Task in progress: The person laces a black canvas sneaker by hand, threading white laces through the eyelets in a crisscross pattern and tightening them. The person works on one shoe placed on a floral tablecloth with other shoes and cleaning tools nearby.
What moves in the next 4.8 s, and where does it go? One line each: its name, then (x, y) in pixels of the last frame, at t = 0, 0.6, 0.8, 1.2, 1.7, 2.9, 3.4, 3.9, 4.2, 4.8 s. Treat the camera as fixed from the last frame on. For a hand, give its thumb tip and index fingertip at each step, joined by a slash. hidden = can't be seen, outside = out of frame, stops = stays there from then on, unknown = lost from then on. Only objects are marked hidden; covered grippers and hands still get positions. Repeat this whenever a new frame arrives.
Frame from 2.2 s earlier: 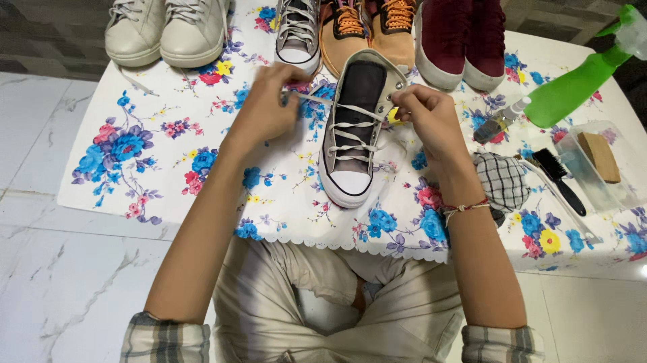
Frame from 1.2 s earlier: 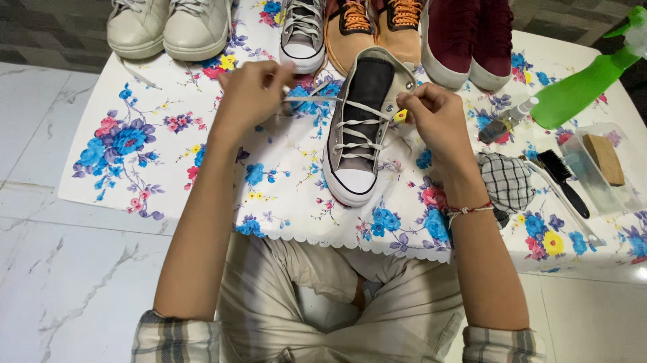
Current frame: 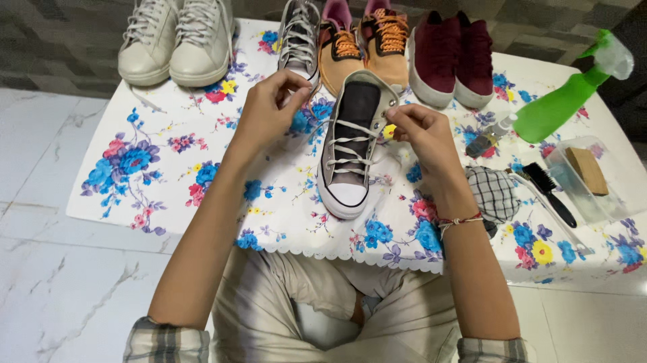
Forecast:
white shoelace: (349, 141) (357, 148) (357, 149) (356, 153) (355, 147) (356, 145) stops
left hand: (305, 94)/(306, 89) (372, 115)/(377, 111) (375, 115)/(376, 113) (380, 117)/(377, 117) (387, 103)/(382, 98) (346, 100)/(352, 72) (343, 100)/(350, 73) (341, 88)/(349, 68) (343, 94)/(347, 69) (350, 109)/(345, 69)
right hand: (390, 111)/(389, 115) (388, 113)/(386, 118) (387, 113)/(386, 119) (394, 115)/(382, 118) (390, 118)/(389, 121) (388, 117)/(387, 114) (411, 109)/(408, 112) (385, 118)/(388, 104) (379, 115)/(375, 103) (391, 112)/(379, 95)

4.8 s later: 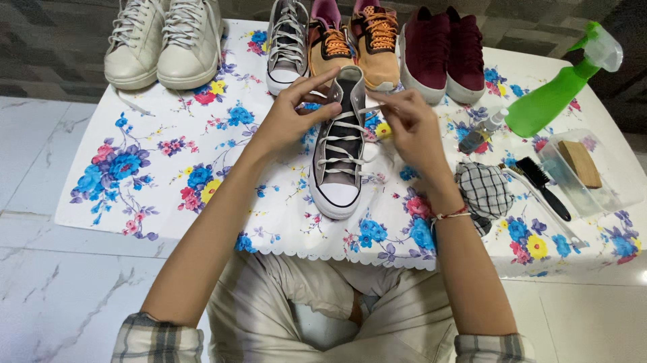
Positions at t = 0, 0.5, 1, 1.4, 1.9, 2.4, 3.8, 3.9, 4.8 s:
white shoelace: (346, 141) (349, 142) (352, 142) (353, 141) (356, 140) (356, 142) (326, 150) stops
left hand: (340, 109)/(334, 68) (338, 107)/(338, 69) (326, 103)/(322, 73) (323, 136)/(317, 133) (325, 157)/(315, 156) (327, 158)/(317, 161) (308, 161)/(315, 160) stops
right hand: (382, 110)/(369, 94) (416, 103)/(413, 95) (415, 158)/(429, 152) (412, 142)/(404, 133) (447, 96)/(451, 85) (413, 114)/(413, 100) (329, 153)/(322, 148) stops

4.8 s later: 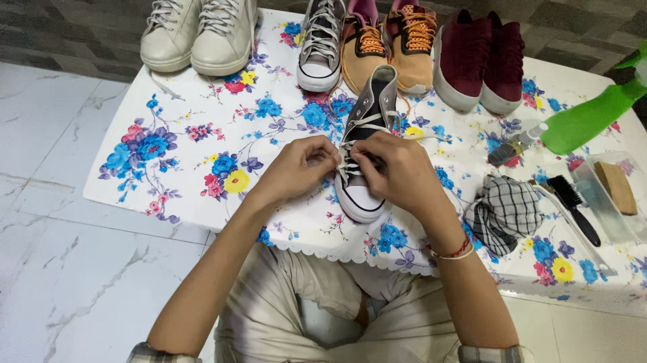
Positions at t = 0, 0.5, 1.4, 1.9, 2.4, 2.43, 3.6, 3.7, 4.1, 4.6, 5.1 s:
left hand: (336, 161)/(342, 162) (338, 162)/(341, 161) (337, 161)/(342, 161) (338, 161)/(342, 150) (291, 131)/(296, 124) (286, 127)/(291, 120) (306, 131)/(305, 128) (293, 129)/(290, 124) (326, 147)/(333, 139) (338, 152)/(334, 154) (311, 131)/(310, 137)
right hand: (358, 155)/(351, 150) (357, 154)/(351, 149) (354, 155)/(346, 150) (352, 159)/(349, 154) (383, 144)/(401, 143) (384, 143)/(401, 142) (405, 144)/(399, 152) (404, 143)/(397, 152) (402, 144)/(398, 153) stops

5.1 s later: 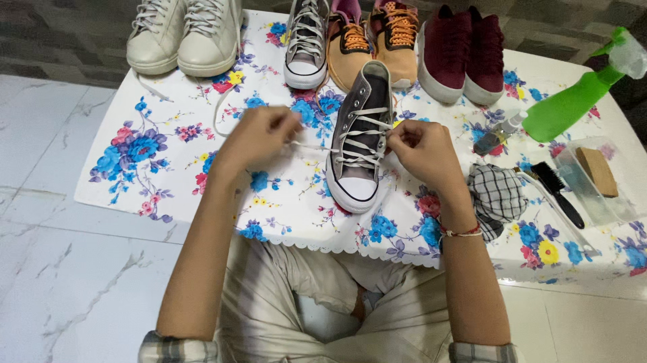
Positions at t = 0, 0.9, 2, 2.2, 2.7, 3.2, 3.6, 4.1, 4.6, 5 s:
white shoelace: (350, 143) (346, 144) (372, 145) (374, 145) (377, 145) (376, 142) (375, 141) (370, 141) (364, 141) (363, 141)
left hand: (299, 127)/(298, 134) (239, 88)/(245, 92) (376, 141)/(372, 140) (377, 142)/(371, 143) (381, 144)/(373, 145) (387, 150)/(374, 144) (378, 148)/(372, 144) (375, 146)/(374, 143) (342, 118)/(321, 80) (344, 129)/(334, 105)
right hand: (391, 138)/(389, 146) (394, 139)/(390, 149) (385, 144)/(384, 151) (387, 147)/(383, 154) (393, 146)/(384, 148) (402, 145)/(399, 144) (435, 140)/(434, 143) (382, 154)/(380, 145) (394, 150)/(393, 142) (411, 149)/(411, 144)

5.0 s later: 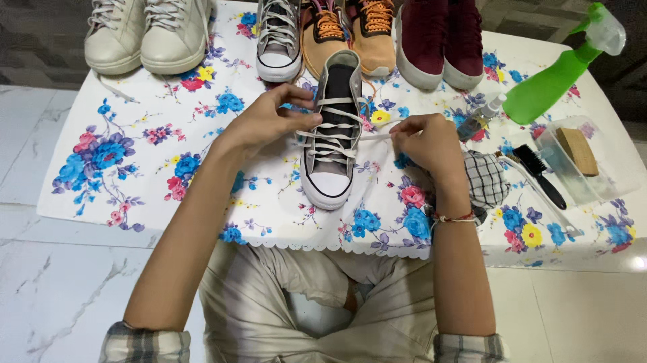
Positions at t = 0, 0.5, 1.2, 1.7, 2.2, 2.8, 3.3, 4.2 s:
white shoelace: (344, 134) (339, 135) (343, 133) (345, 135) (348, 136) (347, 133) (341, 132) (318, 130)
left hand: (321, 123)/(311, 98) (327, 120)/(316, 101) (325, 119)/(313, 103) (326, 119)/(314, 103) (324, 118)/(314, 103) (321, 118)/(312, 114) stops
right hand: (393, 140)/(392, 135) (360, 149)/(358, 136) (403, 126)/(402, 120) (422, 94)/(402, 105) (421, 123)/(447, 140) (404, 115)/(406, 114) (384, 104)/(387, 97) (323, 117)/(323, 118)

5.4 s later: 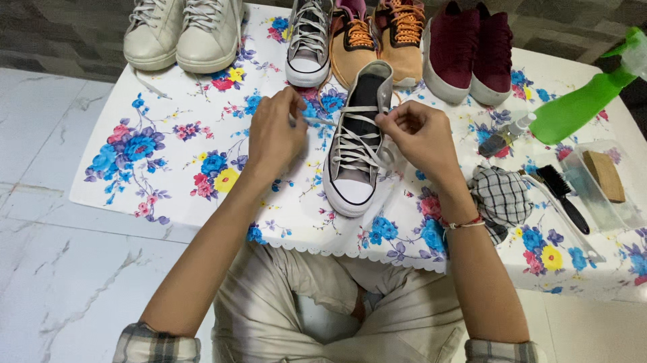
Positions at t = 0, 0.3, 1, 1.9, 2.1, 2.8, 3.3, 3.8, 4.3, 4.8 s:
white shoelace: (354, 137) (355, 135) (357, 137) (355, 137) (355, 137) (352, 135) (359, 137) (364, 140) (373, 140) (375, 141)
left hand: (300, 121)/(302, 110) (270, 122)/(272, 107) (329, 124)/(333, 119) (319, 120)/(318, 119) (304, 116)/(306, 116) (263, 115)/(247, 111) (327, 104)/(335, 97) (373, 116)/(376, 110) (379, 122)/(376, 121) (384, 122)/(378, 125)
right hand: (378, 119)/(385, 126) (393, 120)/(391, 126) (392, 121)/(390, 128) (381, 120)/(385, 130) (385, 120)/(386, 128) (384, 121)/(386, 128) (385, 120)/(387, 130) (392, 119)/(393, 128) (391, 121)/(393, 129) (398, 123)/(393, 122)

